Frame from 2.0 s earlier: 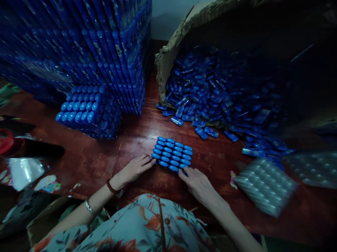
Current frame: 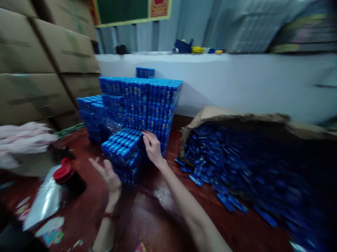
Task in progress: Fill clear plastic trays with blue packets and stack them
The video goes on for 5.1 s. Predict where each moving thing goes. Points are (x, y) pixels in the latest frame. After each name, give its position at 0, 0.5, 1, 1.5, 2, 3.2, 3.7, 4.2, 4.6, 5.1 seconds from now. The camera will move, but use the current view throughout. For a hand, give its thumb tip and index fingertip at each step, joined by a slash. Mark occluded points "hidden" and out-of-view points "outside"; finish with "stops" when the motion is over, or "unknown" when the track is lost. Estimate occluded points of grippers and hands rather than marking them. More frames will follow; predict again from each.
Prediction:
clear plastic tray: hidden outside outside outside outside (204, 220) stops
heap of blue packets: (237, 165) (237, 165) (237, 165) (237, 165) (237, 165) (233, 164) (228, 161) (221, 161) (213, 179) (207, 196)
right hand: (143, 137)/(138, 134) outside outside outside outside (317, 167)/(306, 169) unknown

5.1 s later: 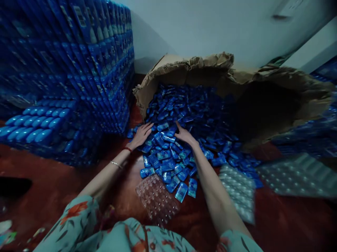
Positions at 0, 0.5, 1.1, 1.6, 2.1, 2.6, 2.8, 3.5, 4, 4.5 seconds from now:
clear plastic tray: (157, 200) (157, 201) (145, 206) (145, 206) (145, 206) (145, 206) (145, 206) (145, 206) (145, 206) (141, 207)
blue packet: hidden hidden (144, 173) (140, 180) (129, 191) (136, 190) (136, 190) (133, 191) stops
blue packet: hidden hidden (162, 176) (150, 195) (155, 195) (150, 199) (148, 199) (148, 191) (147, 193) (144, 188)
left hand: (151, 130)/(153, 125) (144, 203)/(148, 193) (140, 182)/(141, 178) (140, 181)/(139, 178) (132, 192)/(132, 188) (131, 194)/(138, 191) (134, 192)/(140, 191) (133, 192)/(137, 185) (131, 194)/(134, 190) (126, 195)/(132, 194)
right hand: (174, 134)/(174, 123) (173, 190)/(170, 181) (163, 174)/(166, 164) (160, 189)/(162, 178) (161, 192)/(165, 180) (163, 202)/(158, 190) (159, 201)/(156, 192) (157, 194)/(157, 194) (155, 198)/(155, 188) (155, 188)/(153, 184)

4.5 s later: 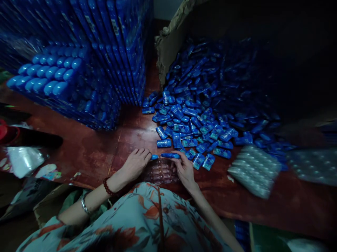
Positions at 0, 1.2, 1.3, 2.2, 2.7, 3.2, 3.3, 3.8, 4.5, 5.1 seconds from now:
clear plastic tray: (160, 170) (158, 166) (158, 166) (161, 166) (160, 169) (159, 168) (159, 164) (158, 159) (160, 164) (160, 164)
blue packet: (154, 157) (162, 148) stops
blue packet: (161, 132) (161, 132) (161, 133) (140, 154) (152, 159) (156, 158) (155, 154) (155, 148) (160, 150) (160, 150)
blue packet: hidden (184, 141) (184, 141) (168, 158) (165, 161) (167, 159) (167, 156) (167, 150) (170, 154) (170, 154)
blue packet: hidden hidden hidden hidden hidden hidden (164, 132) (164, 132) (163, 132) (141, 135)
blue packet: hidden hidden hidden hidden hidden hidden hidden (182, 148) (181, 145) (187, 160)
left hand: (145, 159)/(149, 159) (156, 142)/(158, 141) (157, 135)/(156, 139) (140, 154)/(136, 150) (149, 164)/(156, 157) (153, 162)/(160, 157) (154, 159)/(160, 156) (151, 149)/(159, 146) (160, 132)/(161, 130) (144, 139)/(144, 131)
right hand: (172, 157)/(170, 153) (179, 143)/(180, 141) (180, 140)/(182, 139) (173, 162)/(167, 157) (174, 168)/(164, 162) (170, 165)/(161, 157) (169, 162)/(161, 154) (170, 154)/(160, 145) (182, 148)/(182, 141) (187, 159)/(184, 149)

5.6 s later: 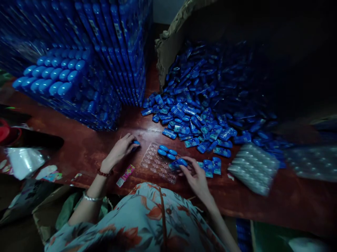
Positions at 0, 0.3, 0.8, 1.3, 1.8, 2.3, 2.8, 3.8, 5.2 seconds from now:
clear plastic tray: (161, 162) (161, 162) (165, 157) (165, 157) (163, 158) (163, 158) (164, 157) (163, 152) (165, 154)
blue packet: (136, 143) (147, 152) (160, 151) (164, 152) stops
blue packet: (179, 164) (170, 159) (171, 155) (173, 155) stops
blue packet: (170, 134) (170, 134) (170, 134) (170, 134) (171, 134) (142, 138) (158, 161) (158, 154) (164, 154)
blue packet: hidden hidden hidden hidden (183, 131) (186, 165) (168, 162) (169, 155) (172, 154)
left hand: (139, 144)/(136, 143) (146, 153)/(147, 150) (153, 155)/(160, 151) (159, 158)/(164, 158) (167, 135)/(169, 134) (144, 142)/(144, 140) (153, 161)/(160, 158) (154, 155)/(157, 152) (152, 166)/(156, 161)
right hand: (183, 165)/(183, 158) (180, 167)/(171, 158) (176, 161)/(166, 154) (174, 160)/(165, 153) (182, 131)/(183, 126) (186, 165)/(187, 159) (174, 165)/(167, 161) (157, 167)/(156, 151) (179, 166)/(174, 160)

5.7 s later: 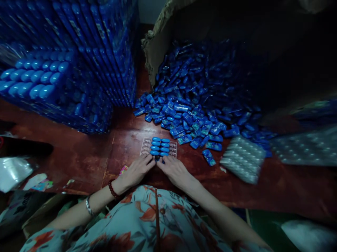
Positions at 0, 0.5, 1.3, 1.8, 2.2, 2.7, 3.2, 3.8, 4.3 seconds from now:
clear plastic tray: (158, 152) (160, 147) (159, 148) (159, 148) (159, 148) (159, 147) (159, 147) (156, 146) (156, 147)
blue packet: hidden hidden (179, 128) (131, 139) (143, 156) (152, 159) (151, 158) stops
blue packet: (209, 157) (209, 157) (191, 157) (165, 161) (161, 161) (161, 163) (161, 160) (160, 158) (160, 158)
blue packet: hidden hidden hidden (178, 135) (178, 135) (178, 135) (178, 135) (178, 135) (184, 139)
left hand: (150, 165)/(156, 162) (150, 156)/(157, 152) (175, 131)/(175, 130) (130, 139)/(128, 134) (139, 156)/(139, 151) (147, 165)/(155, 160) (148, 164)/(154, 162) (145, 159)/(152, 155) (151, 120)/(154, 114)
right hand: (167, 165)/(159, 163) (174, 159)/(169, 151) (189, 156)/(194, 153) (172, 166)/(167, 160) (170, 165)/(160, 163) (166, 165)/(159, 160) (164, 164)/(157, 157) (173, 151)/(168, 146) (185, 143)/(185, 137)

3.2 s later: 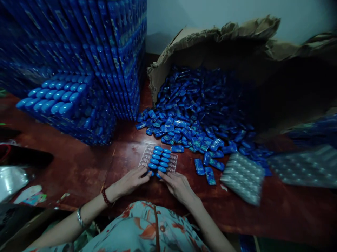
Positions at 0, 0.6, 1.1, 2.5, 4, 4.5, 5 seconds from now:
blue packet: hidden (149, 131) (148, 127) (141, 147) (148, 145) (145, 144) (145, 144)
blue packet: (177, 148) (177, 148) (183, 154) (174, 152) stops
blue packet: hidden hidden hidden hidden (198, 164) (198, 164) (182, 162)
left hand: (147, 178)/(153, 176) (145, 173)/(152, 169) (151, 133)/(154, 128) (139, 148)/(141, 144) (147, 146)/(150, 148) (135, 129)/(135, 125) (137, 132)/(138, 129)
right hand: (163, 179)/(157, 171) (172, 166)/(168, 160) (184, 158)/(184, 151) (176, 154)/(176, 150) (173, 150)/(169, 150) (195, 165)/(199, 164) (186, 165)/(184, 160)

